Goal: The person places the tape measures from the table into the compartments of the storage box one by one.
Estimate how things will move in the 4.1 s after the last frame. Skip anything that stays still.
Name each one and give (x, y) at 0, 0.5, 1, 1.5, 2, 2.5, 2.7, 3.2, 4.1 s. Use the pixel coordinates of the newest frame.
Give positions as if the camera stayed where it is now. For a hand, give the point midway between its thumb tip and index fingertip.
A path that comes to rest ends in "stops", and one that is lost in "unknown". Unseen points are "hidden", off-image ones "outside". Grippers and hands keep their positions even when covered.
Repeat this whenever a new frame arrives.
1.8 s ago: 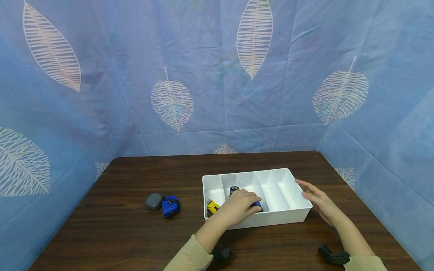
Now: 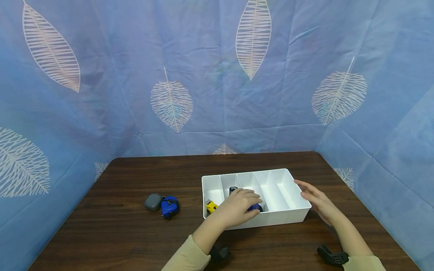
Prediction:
left hand: (266, 207) (265, 206) (265, 204) (261, 203) (256, 201) (248, 199) (243, 198) (233, 198) (214, 195)

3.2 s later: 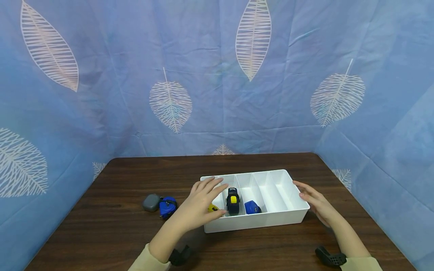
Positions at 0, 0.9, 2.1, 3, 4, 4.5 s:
left hand: (232, 199) (212, 195) (180, 187) (166, 190) (161, 196) (161, 196)

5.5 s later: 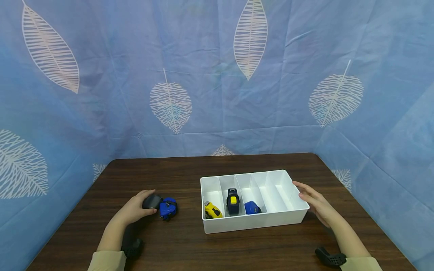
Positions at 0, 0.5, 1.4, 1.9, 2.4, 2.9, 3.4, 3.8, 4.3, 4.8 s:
gray tape measure: (151, 202) (151, 202) (150, 204) (150, 203) (151, 202) (152, 199) (153, 197) (155, 195) (157, 192) (160, 191)
left hand: (161, 200) (160, 202) (160, 204) (160, 203) (160, 200) (160, 197) (162, 196) (164, 194) (166, 192) (170, 190)

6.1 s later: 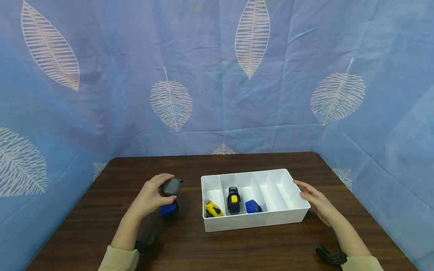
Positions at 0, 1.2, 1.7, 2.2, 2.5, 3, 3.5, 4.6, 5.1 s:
gray tape measure: (170, 187) (181, 183) (189, 181) (195, 180) (200, 179) (208, 180) (214, 180) (229, 182) (239, 185)
left hand: (180, 187) (191, 182) (198, 181) (205, 180) (210, 179) (218, 179) (224, 179) (238, 182) (248, 184)

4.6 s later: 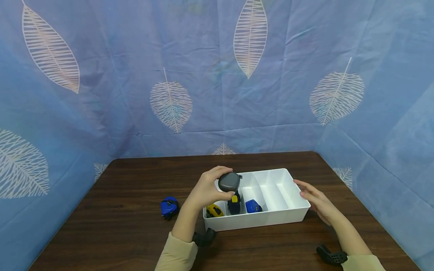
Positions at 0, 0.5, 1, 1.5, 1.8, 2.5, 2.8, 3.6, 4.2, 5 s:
gray tape measure: (229, 182) (239, 184) (245, 185) (254, 187) (257, 188) (266, 192) (268, 194) (274, 197) (275, 197) (275, 202)
left hand: (239, 182) (248, 184) (255, 185) (263, 187) (267, 188) (275, 190) (277, 193) (283, 197) (284, 197) (285, 203)

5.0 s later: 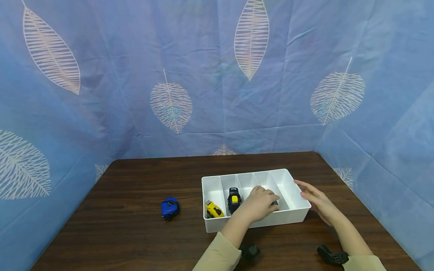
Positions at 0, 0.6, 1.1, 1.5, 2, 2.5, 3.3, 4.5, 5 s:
left hand: (286, 203) (284, 205) (283, 204) (284, 204) (283, 200) (275, 196) (261, 192) unknown

